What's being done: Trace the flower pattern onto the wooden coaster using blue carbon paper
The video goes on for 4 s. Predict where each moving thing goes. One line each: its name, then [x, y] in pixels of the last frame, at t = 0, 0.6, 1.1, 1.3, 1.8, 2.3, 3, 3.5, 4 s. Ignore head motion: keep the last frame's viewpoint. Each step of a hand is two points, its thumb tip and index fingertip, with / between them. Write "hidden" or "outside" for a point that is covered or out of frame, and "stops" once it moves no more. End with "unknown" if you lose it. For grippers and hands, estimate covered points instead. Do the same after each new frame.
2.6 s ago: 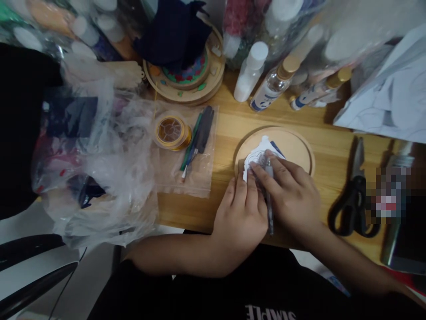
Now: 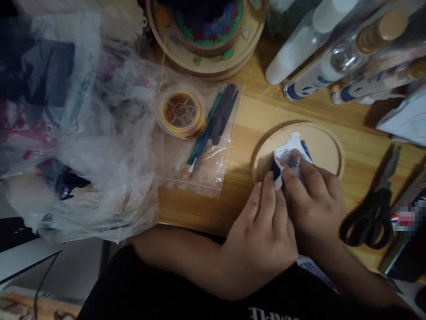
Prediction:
clear ballpoint pen: [295, 166] [295, 167] [295, 167] [294, 166] [302, 166] [301, 166] [303, 167] [289, 205] [286, 207]
white flower pattern paper: [290, 158] [288, 161] [286, 162] [285, 161] [296, 163] [295, 162] [297, 164] [273, 168] [278, 170]
blue carbon paper: [277, 168] [271, 172] [269, 172] [268, 172] [287, 167] [286, 166] [289, 169] [303, 150] [306, 150]
left hand: [284, 215]/[282, 191] [283, 217]/[280, 195] [280, 214]/[276, 194] [282, 215]/[278, 193] [295, 222]/[294, 197] [291, 220]/[291, 196] [294, 223]/[295, 198] [258, 211]/[268, 195] [265, 178]/[263, 173]
right hand: [279, 178]/[284, 151] [274, 178]/[278, 160] [275, 181]/[278, 158] [275, 179]/[278, 161] [287, 179]/[289, 171] [285, 177]/[285, 172] [287, 180]/[290, 161] [284, 181]/[283, 171] [289, 178]/[284, 166]

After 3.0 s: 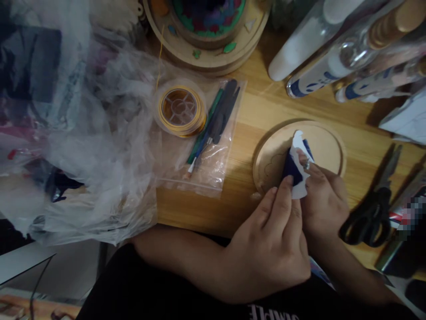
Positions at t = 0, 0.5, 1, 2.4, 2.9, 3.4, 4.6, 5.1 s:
clear ballpoint pen: [306, 166] [291, 205] [287, 207] [305, 212] outside [347, 224] [344, 225] [342, 223]
white flower pattern paper: [298, 163] [276, 168] [284, 169] stops
blue carbon paper: [291, 168] [305, 149] stops
left hand: [296, 224]/[298, 198] [259, 211]/[269, 195] [267, 177]/[265, 172] [279, 172]/[287, 159] [274, 169]/[291, 158] [278, 166]/[288, 162] stops
right hand: [288, 179]/[292, 160] [286, 181]/[284, 171] [291, 178]/[285, 165] [283, 191]/[292, 170] outside/[390, 188] [296, 179]/[282, 179] [295, 179]/[279, 180] [292, 180]/[276, 183]

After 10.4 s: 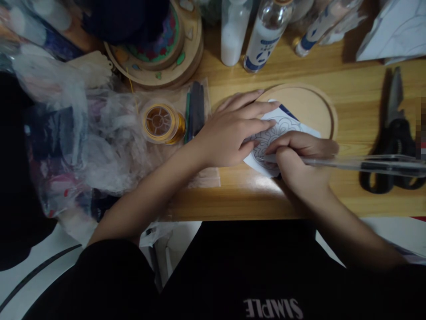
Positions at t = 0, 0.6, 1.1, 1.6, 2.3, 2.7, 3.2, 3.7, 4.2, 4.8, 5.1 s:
left hand: [264, 141]/[279, 130] [257, 142]/[277, 129] [254, 141]/[275, 127] [257, 141]/[276, 129] [261, 142]/[278, 129] [262, 146]/[278, 130] [262, 152]/[279, 132] [261, 155]/[279, 132] stops
right hand: [276, 147]/[266, 155] [278, 148]/[266, 157] [277, 148]/[267, 157] [280, 149]/[268, 158] [279, 150]/[269, 160] [278, 150]/[267, 160] [279, 151]/[271, 162] stops

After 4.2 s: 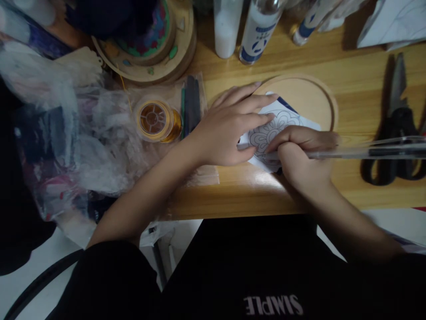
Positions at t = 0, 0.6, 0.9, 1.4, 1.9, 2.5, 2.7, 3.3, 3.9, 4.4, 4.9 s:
clear ballpoint pen: [339, 154] [343, 155] [340, 153] [347, 156] [343, 156] [344, 154] [347, 155] [347, 155] [379, 143] outside outside
right hand: [280, 144]/[273, 158] [281, 144]/[271, 157] [280, 145]/[271, 158] [293, 144]/[279, 153] [281, 147]/[271, 158] [285, 144]/[275, 158] [288, 145]/[276, 156] [286, 145]/[276, 157] [307, 134]/[297, 137] [418, 70]/[365, 109] [419, 90]/[393, 111]

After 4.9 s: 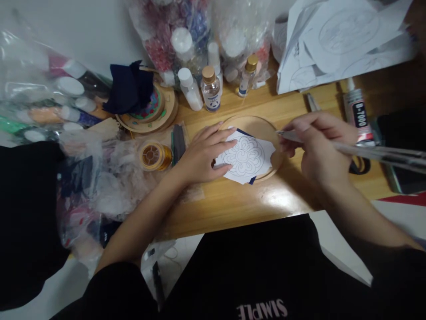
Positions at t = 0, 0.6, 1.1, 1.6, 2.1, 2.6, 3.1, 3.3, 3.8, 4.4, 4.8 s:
clear ballpoint pen: [349, 149] [292, 161] [294, 160] [291, 159] [312, 153] [280, 174] [253, 183] [257, 184] [262, 182] stops
white flower pattern paper: [246, 156] [246, 156] [246, 156] [246, 156] [246, 156] [246, 156] [246, 156] [240, 153] [240, 148] stops
left hand: [229, 166]/[238, 145] [231, 168]/[239, 145] [229, 167]/[237, 145] [229, 166]/[239, 146] [230, 167]/[238, 144] [230, 167]/[238, 146] [220, 155]/[237, 145] [220, 153]/[238, 144] [226, 147]/[238, 144] stops
right hand: [293, 121]/[289, 132] [250, 146]/[245, 157] [250, 146]/[245, 158] [249, 143]/[245, 157] [303, 116]/[260, 145] [245, 161]/[240, 154] [230, 186]/[233, 159] [234, 177]/[233, 160] [237, 166]/[232, 161] [234, 168]/[231, 163] [233, 165]/[231, 162]

